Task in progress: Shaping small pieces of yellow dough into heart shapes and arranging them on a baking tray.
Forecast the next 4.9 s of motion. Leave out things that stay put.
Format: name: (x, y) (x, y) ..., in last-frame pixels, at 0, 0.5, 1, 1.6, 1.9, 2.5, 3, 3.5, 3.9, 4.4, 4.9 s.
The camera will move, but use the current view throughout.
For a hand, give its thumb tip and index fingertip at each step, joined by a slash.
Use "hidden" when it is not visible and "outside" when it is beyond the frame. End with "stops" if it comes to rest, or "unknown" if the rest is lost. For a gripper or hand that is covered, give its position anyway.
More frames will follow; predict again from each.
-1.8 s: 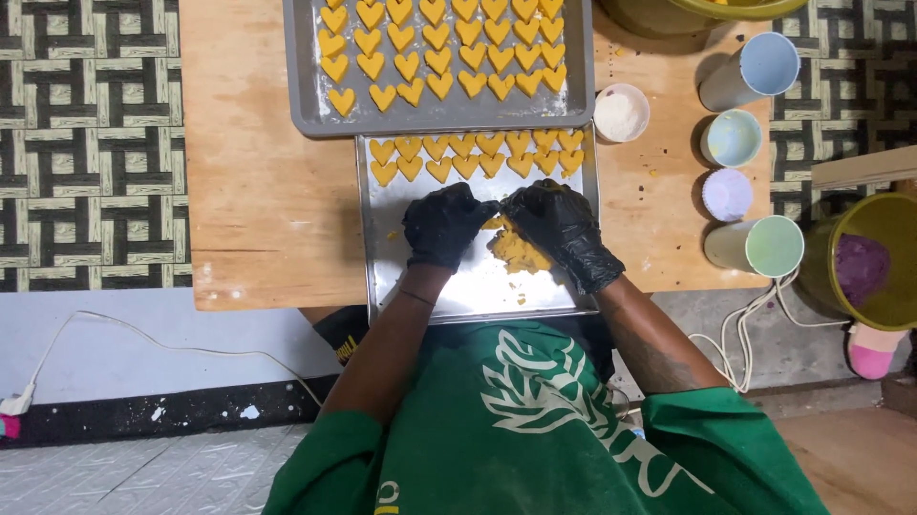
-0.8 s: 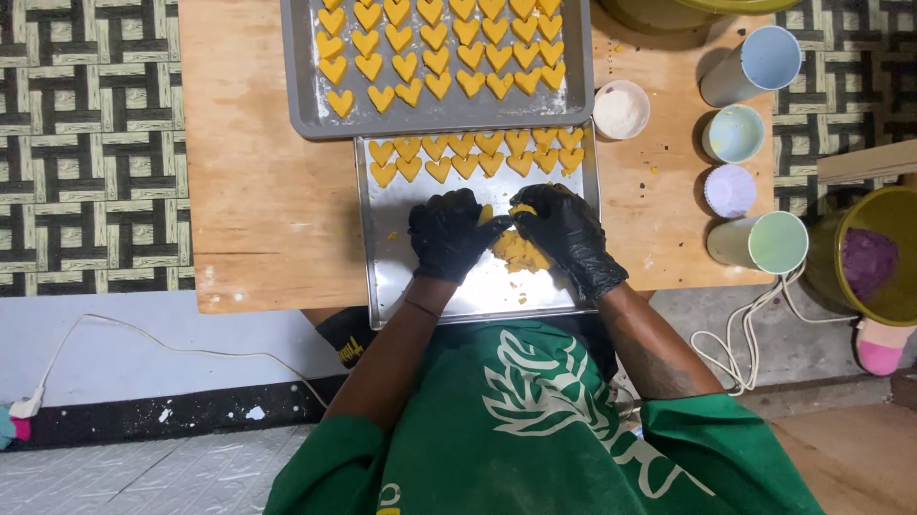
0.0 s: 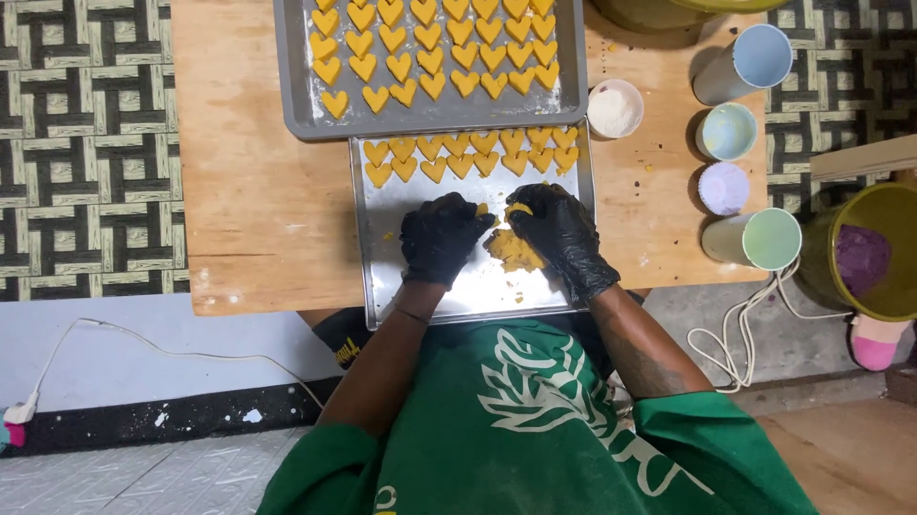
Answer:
left hand: (493, 219)/(469, 220) (485, 211)/(462, 217) (490, 208)/(469, 196) (491, 199)/(464, 203) (492, 198)/(465, 200) (491, 249)/(497, 193) (490, 248)/(500, 201) (478, 236)/(495, 191) (496, 203)/(504, 165) (510, 213)/(506, 188) (496, 242)/(496, 191)

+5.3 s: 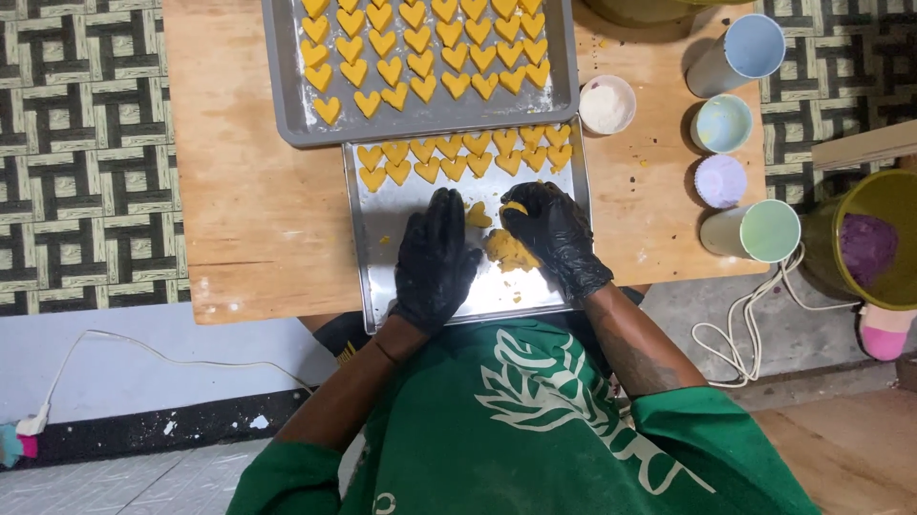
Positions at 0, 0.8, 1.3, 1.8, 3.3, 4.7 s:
left hand: (481, 249)/(463, 200) (474, 241)/(449, 197) (477, 252)/(467, 222) (478, 236)/(463, 185) (476, 214)/(470, 204) (495, 209)/(468, 190)
right hand: (505, 206)/(506, 199) (463, 226)/(469, 204) (467, 229)/(477, 199) (466, 230)/(479, 197) (494, 222)/(487, 200) (477, 211)/(481, 192)

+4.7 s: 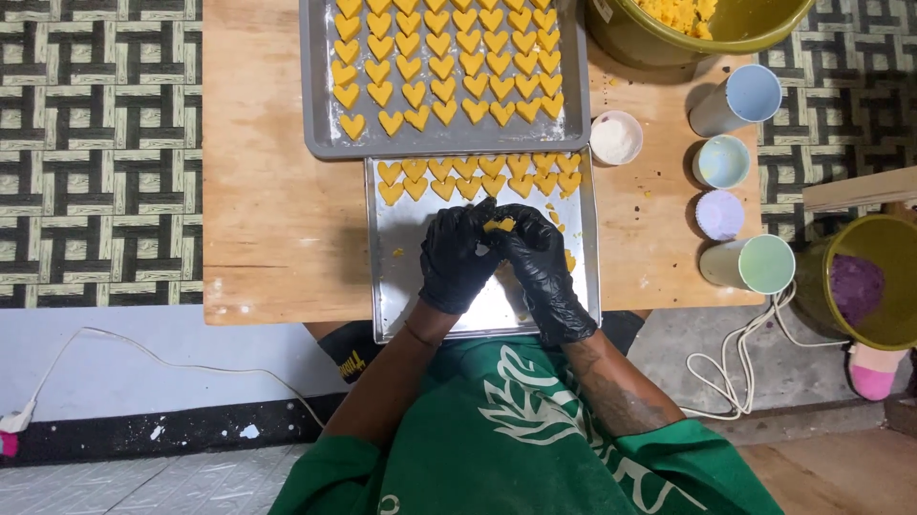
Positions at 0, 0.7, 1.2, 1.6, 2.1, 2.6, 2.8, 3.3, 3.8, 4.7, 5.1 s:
right hand: (495, 228)/(500, 210) (492, 230)/(499, 215) (493, 227)/(499, 214) (500, 225)/(501, 215) (504, 225)/(506, 207) (500, 224)/(508, 207) (501, 228)/(511, 210) (499, 227)/(508, 206) (504, 226)/(509, 206) (510, 224)/(532, 195) (509, 217)/(523, 202)

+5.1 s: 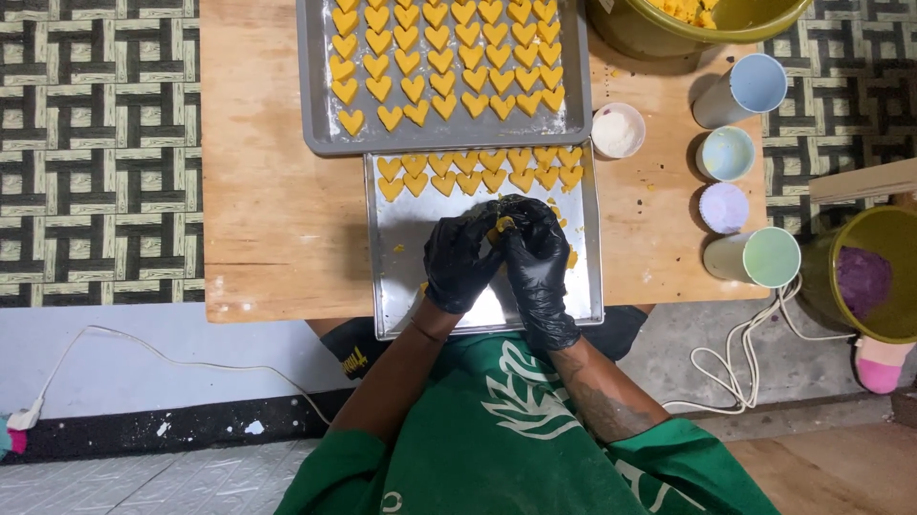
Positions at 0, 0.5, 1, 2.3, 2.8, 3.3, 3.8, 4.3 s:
yellow dough heart: (502, 226) (508, 225) (498, 227) (442, 214) (389, 214) stops
small metal heart cutter: hidden hidden hidden (347, 214) (334, 221) (330, 221) (400, 239) (472, 243)
left hand: (513, 236)/(498, 212) (510, 235)/(495, 223) (495, 228)/(494, 207) (359, 211)/(331, 206) (341, 217)/(315, 216) (341, 220)/(316, 218) (427, 231)/(391, 202) (485, 258)/(470, 228)
right hand: (507, 213)/(521, 197) (501, 224)/(511, 203) (519, 224)/(509, 210) (426, 281)/(429, 225) (388, 268)/(375, 222) (383, 266)/(374, 220) (486, 252)/(483, 219) (518, 239)/(518, 216)

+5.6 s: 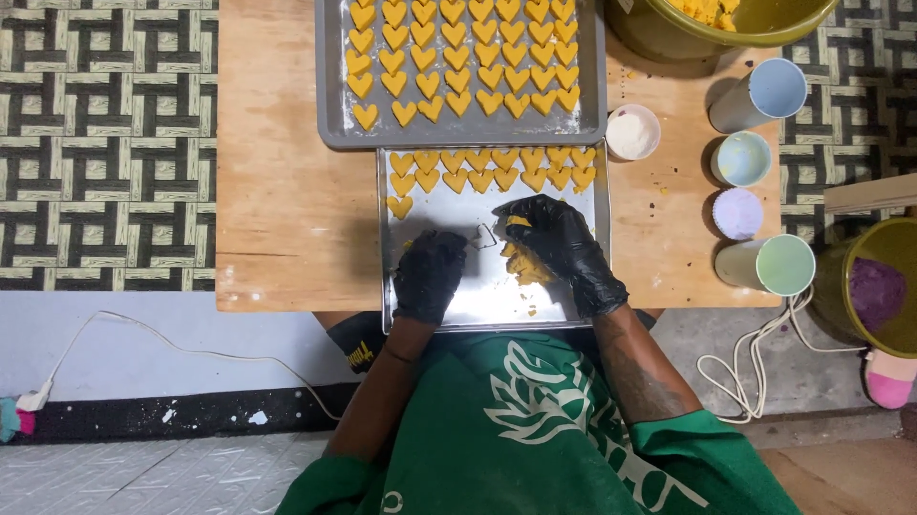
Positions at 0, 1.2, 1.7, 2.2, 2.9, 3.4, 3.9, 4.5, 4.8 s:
small lump of yellow dough: (519, 220) (496, 225) (491, 220) (485, 215) (498, 219) (507, 222) (508, 213) stops
left hand: (456, 252)/(460, 239) (483, 248)/(478, 233) (487, 252)/(479, 235) (487, 251)/(477, 237) (494, 257)/(479, 235) (495, 250)/(488, 221) (496, 248)/(486, 216) stops
right hand: (500, 228)/(502, 208) (486, 230)/(485, 215) (489, 221)/(486, 201) (476, 228)/(472, 207) (485, 225)/(482, 209) (486, 235)/(487, 220) (489, 229)/(491, 212) (491, 221)/(488, 204) (490, 219)/(489, 203)

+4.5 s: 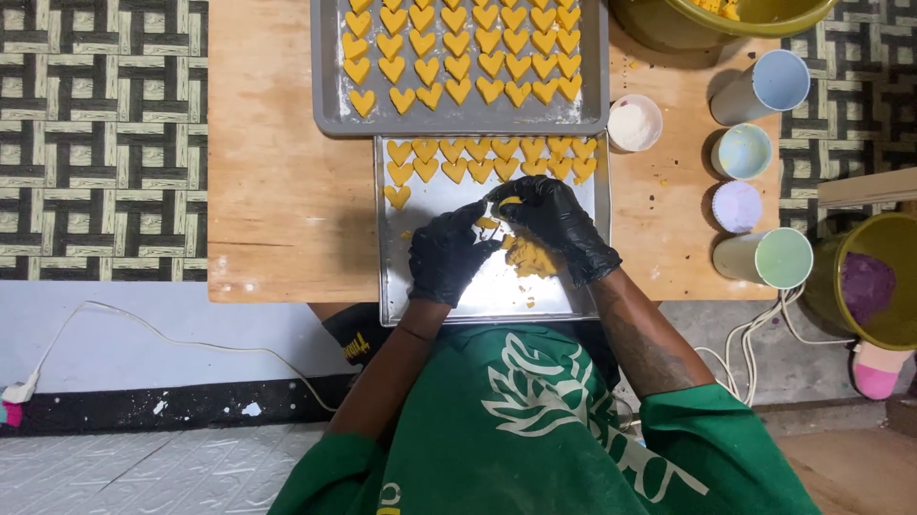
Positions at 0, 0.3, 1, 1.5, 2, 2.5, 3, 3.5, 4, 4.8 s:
left hand: (499, 245)/(483, 206) (496, 242)/(480, 207) (497, 233)/(481, 206) (499, 243)/(481, 207) (493, 241)/(485, 208) (495, 230)/(481, 218) (494, 229)/(479, 218) (510, 248)/(492, 216) (510, 224)/(499, 207) (490, 199)/(476, 207)
right hand: (491, 212)/(489, 195) (491, 210)/(489, 195) (478, 220)/(470, 205) (489, 206)/(490, 189) (503, 218)/(499, 199) (493, 226)/(493, 213) (494, 228)/(493, 208) (509, 220)/(505, 193) (516, 213)/(512, 193) (514, 203)/(507, 197)

